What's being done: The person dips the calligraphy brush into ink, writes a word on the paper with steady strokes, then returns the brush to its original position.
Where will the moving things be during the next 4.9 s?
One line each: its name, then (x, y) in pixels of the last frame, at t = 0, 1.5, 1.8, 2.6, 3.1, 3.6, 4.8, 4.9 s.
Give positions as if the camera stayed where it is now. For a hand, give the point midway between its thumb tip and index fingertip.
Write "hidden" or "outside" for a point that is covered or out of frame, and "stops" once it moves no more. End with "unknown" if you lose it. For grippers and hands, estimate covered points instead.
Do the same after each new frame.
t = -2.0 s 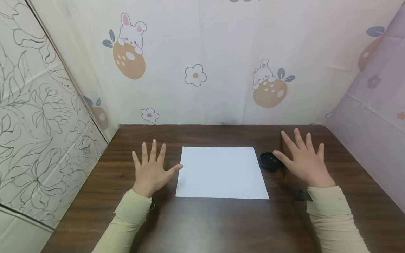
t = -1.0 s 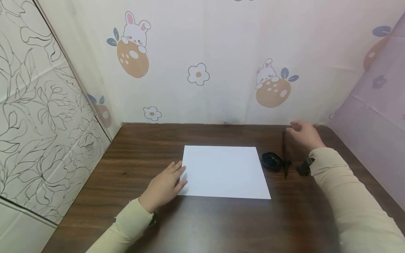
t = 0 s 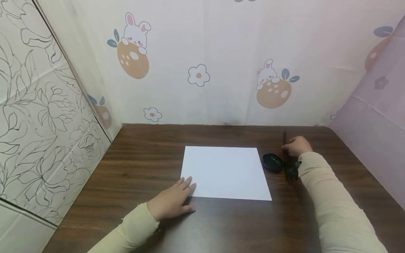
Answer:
dark calligraphy brush: (285, 155) (289, 146) (291, 135) (295, 115) (293, 126) (292, 133) (290, 123) (287, 120)
right hand: (294, 146) (298, 136) (300, 127) (303, 110) (299, 123) (298, 130) (297, 120) (294, 117)

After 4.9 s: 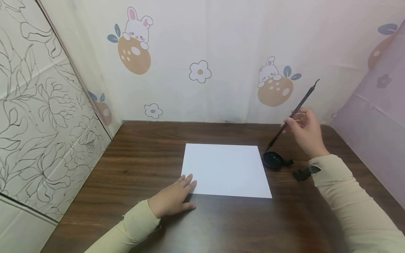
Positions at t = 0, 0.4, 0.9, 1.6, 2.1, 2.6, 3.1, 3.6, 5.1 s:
dark calligraphy brush: (290, 118) (277, 110) (258, 104) (226, 111) (215, 114) (208, 119) (202, 125) (200, 127) (198, 130)
right hand: (296, 115) (281, 110) (261, 105) (230, 109) (219, 113) (212, 119) (206, 124) (204, 126) (201, 129)

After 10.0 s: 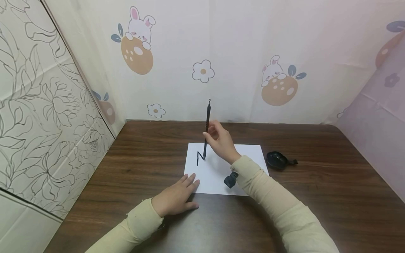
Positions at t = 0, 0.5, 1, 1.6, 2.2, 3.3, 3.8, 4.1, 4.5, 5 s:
dark calligraphy brush: (207, 131) (208, 133) (209, 134) (210, 131) (210, 130) (211, 128) (211, 126) (212, 126) (216, 123) (216, 127)
right hand: (210, 130) (212, 131) (213, 131) (214, 129) (214, 128) (215, 125) (216, 124) (217, 123) (221, 122) (220, 127)

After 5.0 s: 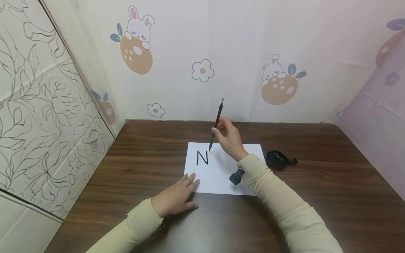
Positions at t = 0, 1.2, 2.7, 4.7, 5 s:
dark calligraphy brush: (216, 126) (216, 130) (220, 133) (225, 126) (226, 125)
right hand: (220, 126) (220, 130) (224, 130) (230, 123) (230, 123)

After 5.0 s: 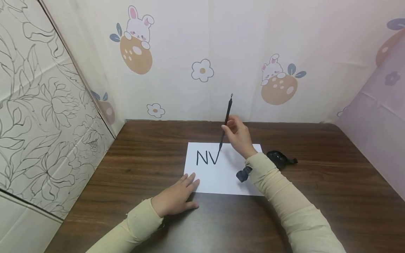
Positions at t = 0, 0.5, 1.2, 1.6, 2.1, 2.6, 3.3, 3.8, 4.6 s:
dark calligraphy brush: (225, 125) (229, 124) (228, 127) (227, 128) (226, 129) (227, 131) (226, 133) (235, 126) (236, 125)
right hand: (230, 123) (234, 123) (232, 126) (231, 127) (231, 128) (232, 129) (231, 130) (239, 124) (241, 125)

